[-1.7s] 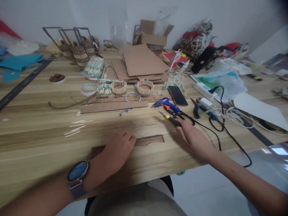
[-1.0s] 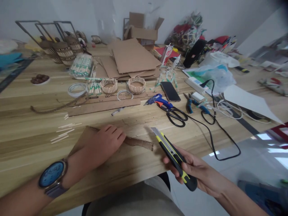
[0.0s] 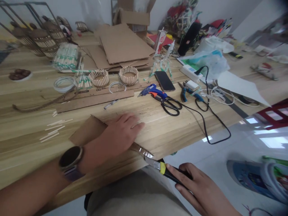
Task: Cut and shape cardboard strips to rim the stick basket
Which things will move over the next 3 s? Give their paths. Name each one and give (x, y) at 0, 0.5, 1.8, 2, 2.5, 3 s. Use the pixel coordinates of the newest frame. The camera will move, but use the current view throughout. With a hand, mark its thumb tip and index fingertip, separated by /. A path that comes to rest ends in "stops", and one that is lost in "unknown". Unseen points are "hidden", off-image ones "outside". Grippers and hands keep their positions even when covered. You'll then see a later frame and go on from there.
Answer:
yellow and black utility knife: (171, 172) (168, 173) (165, 169) (164, 169) (163, 169) (162, 170)
L-shaped cardboard piece: (92, 130) (88, 134) (101, 126) (95, 131) (84, 138) (83, 140)
left hand: (136, 132)/(141, 126) (150, 138)/(151, 123) (134, 148)/(136, 152) (130, 153)/(133, 157) (143, 138)/(145, 135) (143, 141)/(148, 126)
right hand: (177, 182)/(165, 164) (174, 182)/(163, 167) (170, 180)/(159, 163) (169, 180)/(159, 164) stops

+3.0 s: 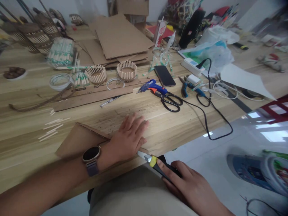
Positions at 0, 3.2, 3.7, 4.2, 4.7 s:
yellow and black utility knife: (162, 166) (159, 136) (177, 123) (156, 125) (134, 128)
L-shaped cardboard piece: (82, 139) (88, 162) (102, 162) (106, 155) (107, 151)
left hand: (143, 138)/(147, 123) (119, 134)/(119, 140) (126, 134)/(126, 137) (101, 136)/(109, 130) (108, 131)/(114, 131)
right hand: (168, 177)/(158, 162) (181, 134)/(170, 137) (194, 124)/(184, 125) unknown

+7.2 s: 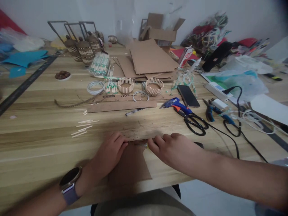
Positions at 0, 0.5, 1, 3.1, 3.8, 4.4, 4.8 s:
yellow and black utility knife: (148, 145) (198, 152) (197, 148) (166, 147) (156, 147) (159, 149) (161, 150)
L-shaped cardboard piece: (131, 161) (132, 160) (132, 160) (144, 138) stops
left hand: (126, 141)/(127, 144) (127, 142)/(131, 141) (126, 142)/(132, 142) (130, 154)/(133, 154) (134, 152)/(138, 151) (131, 152)/(137, 151) (131, 150)/(137, 151)
right hand: (161, 145)/(153, 142) (161, 147)/(152, 143) (161, 145)/(152, 143) (172, 146)/(168, 144) (162, 147)/(156, 147) (170, 144)/(163, 146) (174, 145)/(164, 147)

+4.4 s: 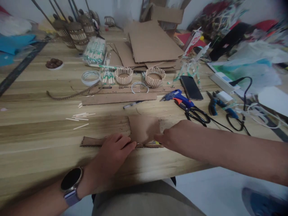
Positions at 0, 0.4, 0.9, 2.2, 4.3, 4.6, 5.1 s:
yellow and black utility knife: (158, 143) (159, 143) (164, 145) (190, 141) (175, 125) stops
L-shaped cardboard piece: (142, 131) (143, 130) (143, 130) (144, 132) (129, 134) stops
thin cardboard strip: hidden hidden hidden hidden (113, 94) (117, 96) (140, 71)
left hand: (129, 145)/(135, 144) (128, 144)/(135, 144) (127, 144)/(135, 144) (130, 144)/(135, 144) (130, 111)/(130, 113) (133, 115)/(132, 113) (150, 133)/(149, 130)
right hand: (169, 138)/(162, 140) (173, 139)/(163, 141) (182, 139)/(163, 139) (191, 139)/(190, 138) (139, 122)/(135, 123) (140, 124)/(134, 124) (144, 118)/(139, 118)

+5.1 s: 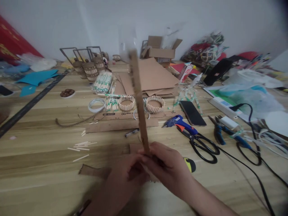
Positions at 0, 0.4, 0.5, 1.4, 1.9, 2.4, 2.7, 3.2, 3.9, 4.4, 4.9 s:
thin cardboard strip: (140, 105) (151, 161) (156, 161) (107, 126) (106, 127) (99, 130) (117, 130) (129, 132) (133, 136) (134, 134) (134, 133)
left hand: (151, 172)/(151, 167) (137, 167)/(145, 167) (142, 181)/(151, 182) (132, 151)/(129, 150) (133, 152)/(129, 151) (134, 152)/(129, 154) (136, 153)/(133, 152) (137, 162)/(139, 162) (134, 164)/(138, 169) (134, 167)/(137, 173) (136, 163)/(141, 166)
right hand: (144, 155)/(140, 155) (170, 130)/(159, 123) (172, 129)/(163, 118) (139, 162)/(134, 161) (140, 162)/(135, 163) (142, 161)/(136, 160) (141, 163)/(138, 169) (144, 157)/(142, 161) (141, 161)/(140, 166) (149, 165)/(146, 167) (144, 168)/(141, 169)

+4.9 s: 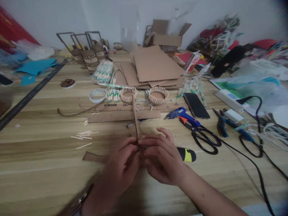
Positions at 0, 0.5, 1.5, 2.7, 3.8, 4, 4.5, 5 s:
thin cardboard strip: (136, 123) (138, 125) (142, 127) (140, 134) (140, 134) (139, 135) (141, 138) (138, 137)
left hand: (138, 152)/(144, 154) (137, 153)/(143, 159) (138, 154)/(140, 163) (143, 155)/(142, 160) (143, 150)/(141, 157) (142, 152)/(141, 159) (143, 154)/(138, 162) (139, 155)/(137, 162)
right hand: (146, 156)/(144, 156) (151, 147)/(146, 151) (152, 144)/(148, 147) (152, 148)/(147, 151) (147, 154)/(145, 154) (148, 151)/(143, 153) (154, 147)/(151, 149) (150, 150)/(144, 151)

